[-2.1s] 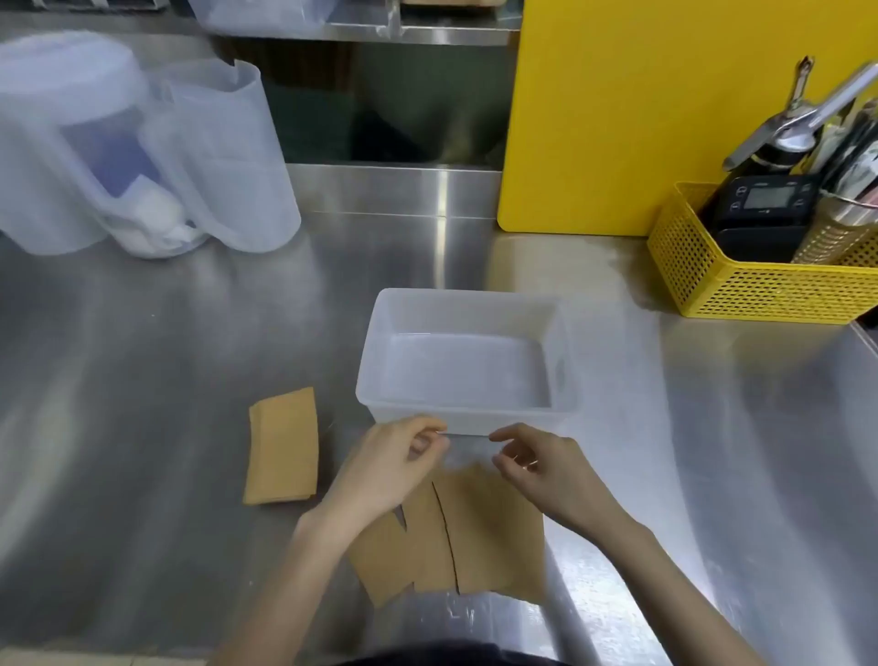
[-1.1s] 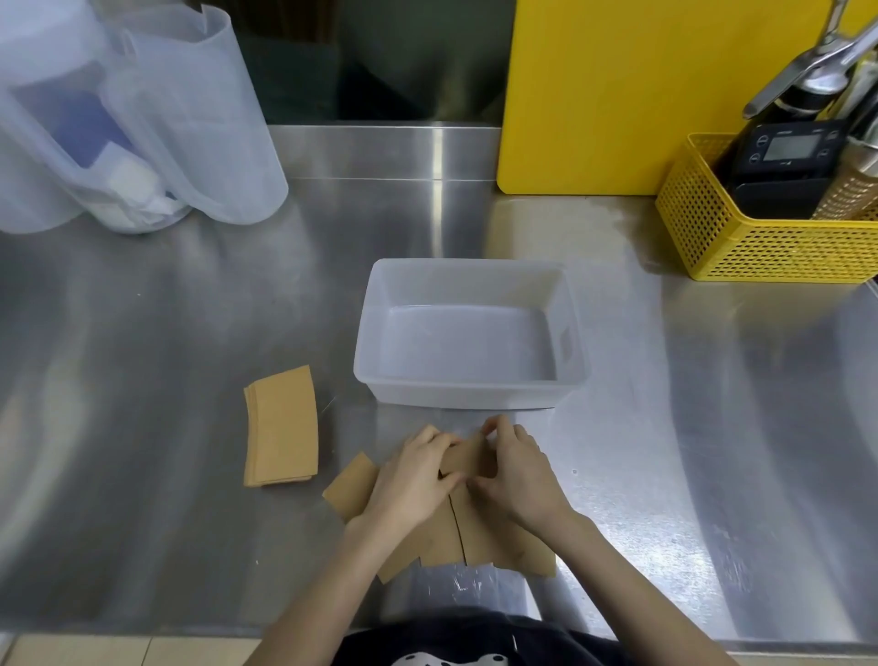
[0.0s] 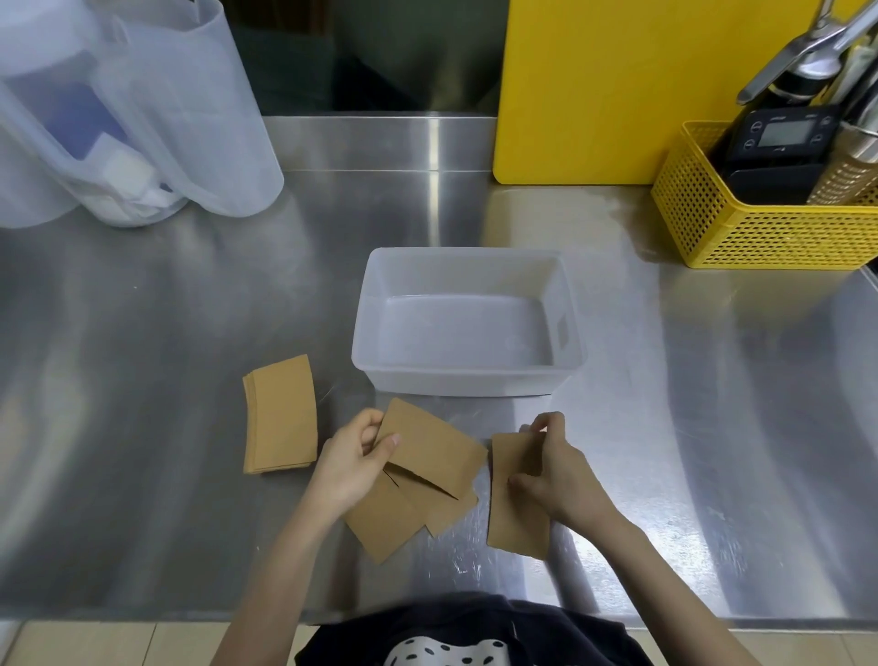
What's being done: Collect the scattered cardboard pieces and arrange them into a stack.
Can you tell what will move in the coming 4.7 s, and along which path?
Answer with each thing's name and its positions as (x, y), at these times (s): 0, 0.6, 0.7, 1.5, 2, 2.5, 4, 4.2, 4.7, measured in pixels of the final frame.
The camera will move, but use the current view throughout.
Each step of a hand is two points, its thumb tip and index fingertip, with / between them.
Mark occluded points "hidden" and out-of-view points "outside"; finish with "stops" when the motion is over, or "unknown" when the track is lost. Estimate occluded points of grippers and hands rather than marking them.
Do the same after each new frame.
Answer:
brown cardboard sleeve bundle: (432, 446) (427, 429) (426, 430) (358, 412) (346, 415) (349, 412) (348, 405) (294, 402) (294, 419)
brown cardboard sleeve: (519, 494) (473, 450) (465, 448) hidden hidden hidden hidden hidden hidden
brown cardboard sleeve: (442, 504) (442, 504) (442, 504) (442, 504) (388, 472) (424, 464) hidden hidden hidden
brown cardboard sleeve: (380, 515) (380, 515) (380, 515) (380, 515) (380, 515) (380, 515) (380, 515) (380, 515) (327, 505)
left hand: (397, 432)/(402, 426) (421, 429)/(420, 417) (429, 432)/(425, 417) (310, 411)/(319, 404) (299, 413)/(306, 404) (304, 410)/(311, 399) (296, 395)/(306, 395) (248, 401)/(253, 398) (248, 415)/(253, 409)
right hand: (518, 472)/(527, 431) (473, 420)/(464, 404) (463, 419)/(454, 397) (436, 467)/(451, 439) (415, 487)/(447, 447) (483, 457)/(475, 430) (446, 428)/(444, 416) (382, 493)/(406, 451) (359, 529)/(387, 467)

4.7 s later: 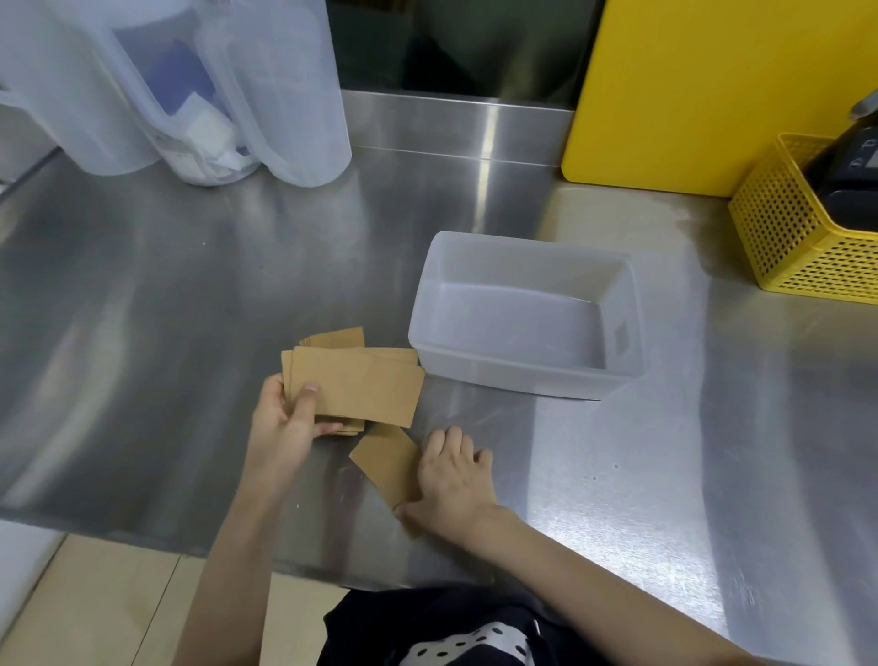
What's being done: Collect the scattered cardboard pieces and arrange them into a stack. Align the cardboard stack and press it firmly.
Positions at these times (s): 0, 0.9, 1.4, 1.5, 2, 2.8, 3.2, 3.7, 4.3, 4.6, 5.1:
brown cardboard sleeve bundle: (354, 384) (393, 385) (460, 399) (474, 404) (512, 417) (508, 437) (514, 439) (511, 437) (472, 397) (398, 374) (347, 367)
brown cardboard sleeve: (390, 470) (562, 421) (500, 412) (499, 411) hidden hidden hidden hidden hidden hidden hidden
left hand: (310, 375)/(313, 370) (351, 373)/(362, 372) (413, 385)/(430, 379) (423, 388)/(440, 383) (479, 413)/(477, 388) (480, 441)/(472, 405) (479, 438)/(477, 408) (472, 431)/(469, 414) (427, 384)/(426, 366) (357, 350)/(355, 331) (325, 329)/(330, 310)
right hand: (396, 502)/(428, 447) (570, 418)/(567, 422) (513, 404)/(537, 416) (513, 402)/(543, 404) (533, 417)/(560, 401) (550, 453)/(545, 413) (563, 470)/(555, 412) (564, 462)/(548, 430) (514, 418)/(506, 396) (436, 393)/(434, 378) (370, 372)/(384, 378)

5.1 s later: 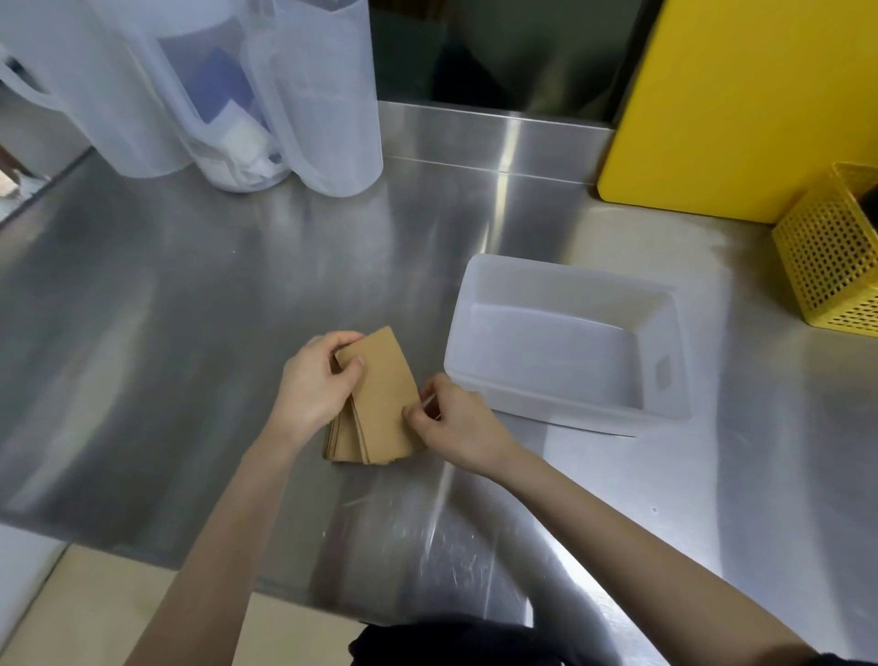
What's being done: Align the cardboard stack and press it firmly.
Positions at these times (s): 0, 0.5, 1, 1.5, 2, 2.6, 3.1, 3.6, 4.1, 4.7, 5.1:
brown cardboard sleeve bundle: (380, 394) (367, 406) (364, 408) (364, 410) (377, 426) (398, 455) (502, 441) (540, 453) (540, 455) (542, 456) (546, 462)
stack of brown cardboard sleeves: (343, 437) (343, 437) (349, 404) (351, 403) (363, 417) (390, 452) (519, 442) (570, 460) (576, 468) (576, 468) (583, 476)
left hand: (359, 354)/(364, 333) (358, 360)/(360, 339) (356, 378)/(319, 363) (354, 387)/(324, 378) (369, 410)/(345, 388) (403, 470)/(380, 409) (495, 479)/(475, 397) (552, 501)/(527, 415) (562, 507)/(522, 397) (543, 497)/(532, 427) (550, 513)/(529, 428)
right hand: (405, 402)/(418, 407) (385, 410)/(402, 409) (382, 411)/(398, 397) (379, 419)/(382, 395) (393, 441)/(386, 411) (415, 486)/(418, 421) (525, 490)/(527, 409) (547, 505)/(570, 422) (541, 500)/(569, 411) (547, 504)/(568, 423) (567, 512)/(568, 421)

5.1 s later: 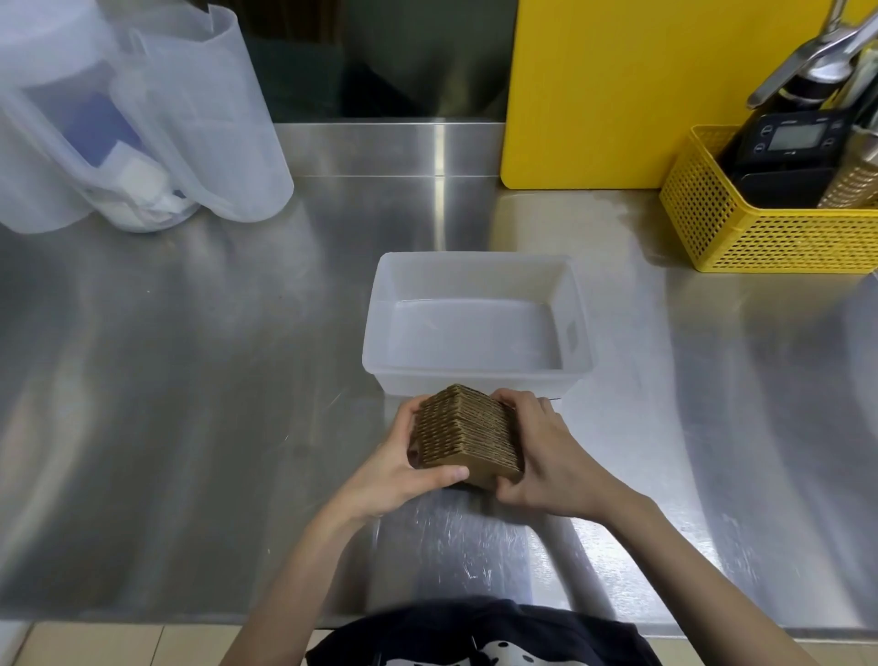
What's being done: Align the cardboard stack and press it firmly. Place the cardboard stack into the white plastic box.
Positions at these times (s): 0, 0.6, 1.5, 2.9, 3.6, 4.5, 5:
brown cardboard sleeve bundle: (466, 434) (448, 446) (462, 448) (450, 351) (435, 296) (420, 326) (415, 331)
stack of brown cardboard sleeves: (466, 431) (448, 442) (462, 443) (450, 344) (435, 296) (420, 326) (415, 331)
left hand: (470, 479)/(448, 406) (446, 484)/(415, 402) (442, 480)/(408, 402) (407, 374)/(409, 307) (423, 267)/(431, 263) (426, 288)/(420, 288) (423, 298)/(414, 297)
right hand: (491, 477)/(485, 393) (471, 477)/(442, 390) (505, 478)/(500, 399) (492, 387)/(490, 299) (443, 331)/(451, 317) (417, 356)/(432, 354) (415, 357)/(429, 362)

